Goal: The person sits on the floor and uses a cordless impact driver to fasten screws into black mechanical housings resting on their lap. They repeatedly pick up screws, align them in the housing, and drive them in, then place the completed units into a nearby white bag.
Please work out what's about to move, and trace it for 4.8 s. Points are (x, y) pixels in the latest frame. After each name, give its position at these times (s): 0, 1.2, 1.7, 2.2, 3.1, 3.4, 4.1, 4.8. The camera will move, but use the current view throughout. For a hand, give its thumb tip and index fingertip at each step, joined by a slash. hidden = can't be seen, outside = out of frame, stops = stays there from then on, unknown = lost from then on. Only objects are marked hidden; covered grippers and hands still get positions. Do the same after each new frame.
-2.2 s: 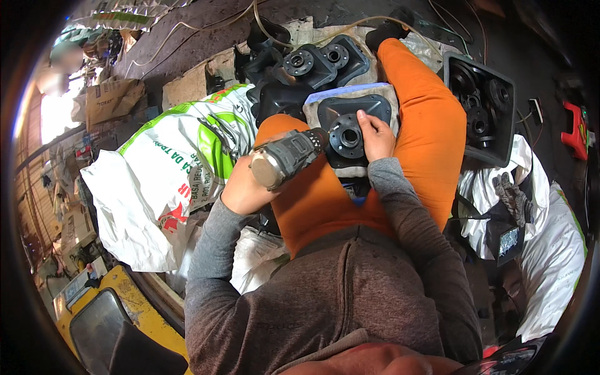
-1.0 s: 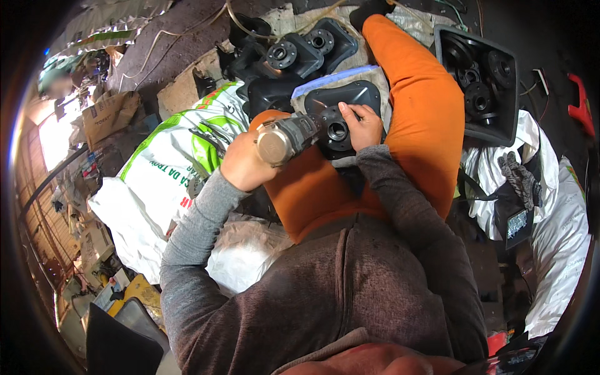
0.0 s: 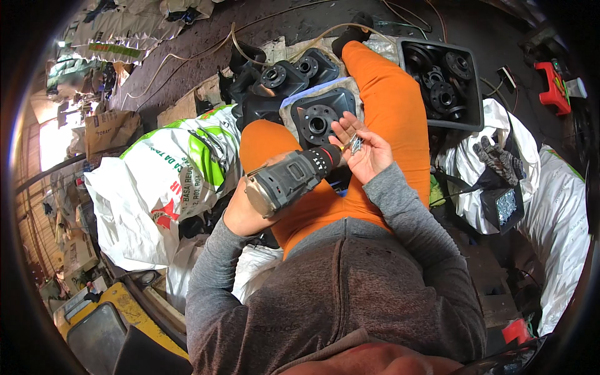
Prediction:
grey cordless driver: (289, 178) (283, 167) (293, 172) (297, 165) (290, 197) (278, 181) (264, 176) (262, 195)
handful of silver screws: (356, 144) hidden hidden hidden (345, 168) (345, 168) hidden hidden
left hand: (293, 200)/(295, 165) (275, 182)/(282, 153) (289, 172)/(296, 137) (289, 171)/(294, 145) (292, 220)/(292, 188) (287, 206)/(283, 180) (270, 203)/(267, 180) (264, 212)/(268, 184)
right hand: (361, 130)/(345, 115) (328, 148)/(325, 151) (324, 147)/(319, 152) (324, 147)/(320, 153) (352, 143)/(329, 148) (339, 150)/(326, 152) (331, 155)/(322, 148) (336, 163)/(327, 169)

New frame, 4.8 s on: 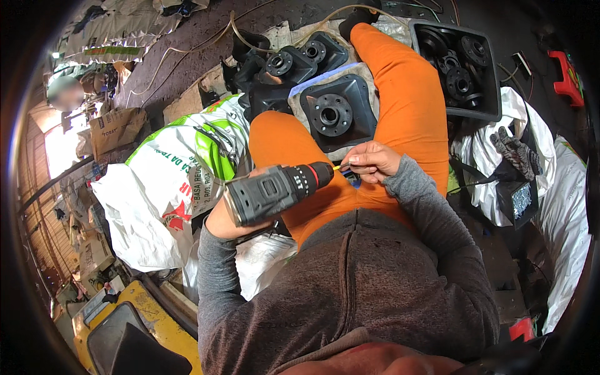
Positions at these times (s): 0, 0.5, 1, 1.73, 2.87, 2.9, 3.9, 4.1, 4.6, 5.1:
grey cordless driver: (274, 190) (278, 140) (291, 128) (304, 118) (320, 204) (320, 204) (320, 204) (320, 204) (320, 204) (338, 200)
black plastic horn housing: hidden hidden hidden hidden hidden hidden (317, 101) (337, 106) (334, 110) (328, 113)
round black flange with holes: hidden hidden hidden hidden hidden hidden (466, 45) (471, 51) (342, 87) (325, 113)
left hand: (276, 213)/(279, 184) (285, 160)/(282, 132) (286, 139)/(292, 108) (302, 143)/(300, 111) (185, 171)/(174, 168) (185, 171)/(174, 167) (333, 108)/(340, 73) (373, 120)/(376, 94) (334, 116)/(326, 94) (316, 214)/(320, 183)
right hand: (350, 156)/(340, 162) (357, 125)/(352, 123) (342, 123)/(341, 127) (342, 116)/(345, 118) (288, 153)/(283, 145) (306, 134)/(302, 127) (463, 54)/(473, 43) (467, 63)/(477, 49) (376, 102)/(359, 78) (356, 120)/(334, 109)

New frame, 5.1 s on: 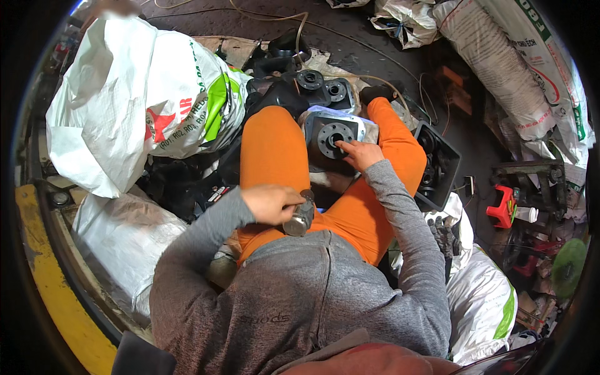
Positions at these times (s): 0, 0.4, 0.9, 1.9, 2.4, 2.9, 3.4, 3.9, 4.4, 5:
grey cordless driver: (298, 216) (294, 212) (294, 188) (291, 205) (276, 157) (272, 158) (273, 167) (279, 160) (296, 167) (288, 155)
left hand: (289, 216)/(303, 191) (286, 220)/(296, 185) (305, 204)/(317, 175) (294, 207)/(314, 174) (291, 171)/(304, 139) (287, 170)/(297, 140) (291, 169)/(305, 145) (293, 165)/(308, 144) (314, 167)/(324, 139) (308, 173)/(307, 153)
right hand: (347, 160)/(338, 143) (354, 146)/(357, 126) (360, 160)/(351, 144) (349, 158)/(337, 151) (356, 146)/(350, 149) (340, 146)/(339, 153) (340, 150)/(339, 158) (340, 141)/(338, 149) (338, 140)/(336, 145) (338, 136)/(340, 143)

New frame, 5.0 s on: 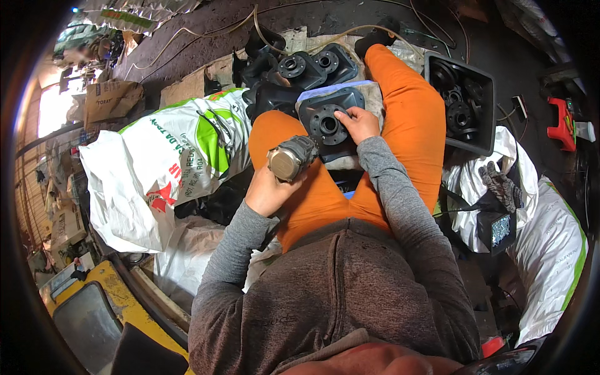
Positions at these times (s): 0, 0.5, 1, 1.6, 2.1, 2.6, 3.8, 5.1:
grey cordless driver: (292, 157) (256, 157) (298, 185) (288, 192) (294, 196) (282, 156) (320, 144) (279, 192)
handful of silver screws: hidden hidden (363, 155) (357, 173) (351, 174) hidden hidden hidden
left hand: (302, 177)/(296, 155) (272, 179)/(266, 149) (307, 205)/(306, 170) (293, 207)/(297, 180) (292, 212)/(296, 177) (287, 178)/(291, 150) (304, 157)/(315, 131) (286, 218)/(286, 186)
right hand: (336, 114)/(345, 118) (366, 106)/(360, 105) (370, 135)/(348, 129) (352, 153)/(348, 155) (348, 152)/(343, 154) (353, 139)/(349, 143) (329, 148)/(330, 149) (347, 158)/(338, 155)

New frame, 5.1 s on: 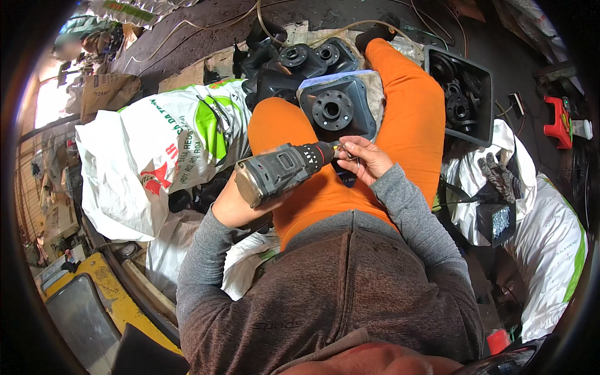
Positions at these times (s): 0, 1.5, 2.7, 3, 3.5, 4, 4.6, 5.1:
grey cordless driver: (281, 171) (264, 141) (272, 137) (274, 148) (294, 167) (286, 168) (295, 181) (282, 133)
handful of silver screws: hidden hidden (361, 130) (360, 135) (361, 146) (356, 150) (353, 149) hidden
left hand: (288, 198)/(288, 164) (269, 148)/(271, 118) (276, 136)/(282, 113) (287, 158)/(290, 128) (303, 188)/(306, 154) (296, 187)/(301, 152) (293, 183)/(305, 146) (292, 140)/(293, 121)
right hand: (349, 142)/(340, 140) (352, 127)/(348, 133) (344, 118)/(344, 123) (360, 115)/(353, 116) (367, 125)/(344, 124) (354, 129)/(348, 130) (351, 123)/(345, 125) (349, 116)/(350, 119)

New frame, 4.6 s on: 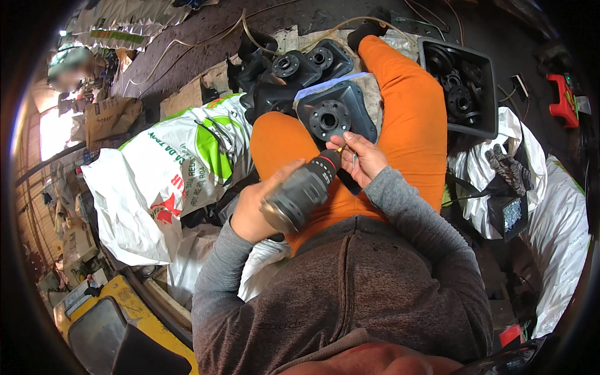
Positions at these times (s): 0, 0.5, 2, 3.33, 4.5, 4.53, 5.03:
grey cordless driver: (302, 193) (284, 146) (334, 206) (321, 205) (321, 205) (321, 205) (329, 200)
black plastic horn housing: (336, 115) (334, 115) (335, 98) hidden hidden hidden hidden
round black flange with holes: hidden hidden hidden hidden (364, 111) (352, 115) (352, 117)
left hand: (295, 204)/(302, 167) (290, 160)/(289, 140) (309, 226)/(316, 195) (161, 173)/(157, 169) (315, 105)/(310, 94) (313, 110)/(308, 97) (316, 223)/(312, 188)
right hand: (349, 133)/(343, 136) (348, 123)/(349, 125) (347, 109)/(349, 108) (489, 130)/(490, 122) (386, 95)/(389, 94) (369, 102)/(374, 102) (355, 107)/(368, 109)

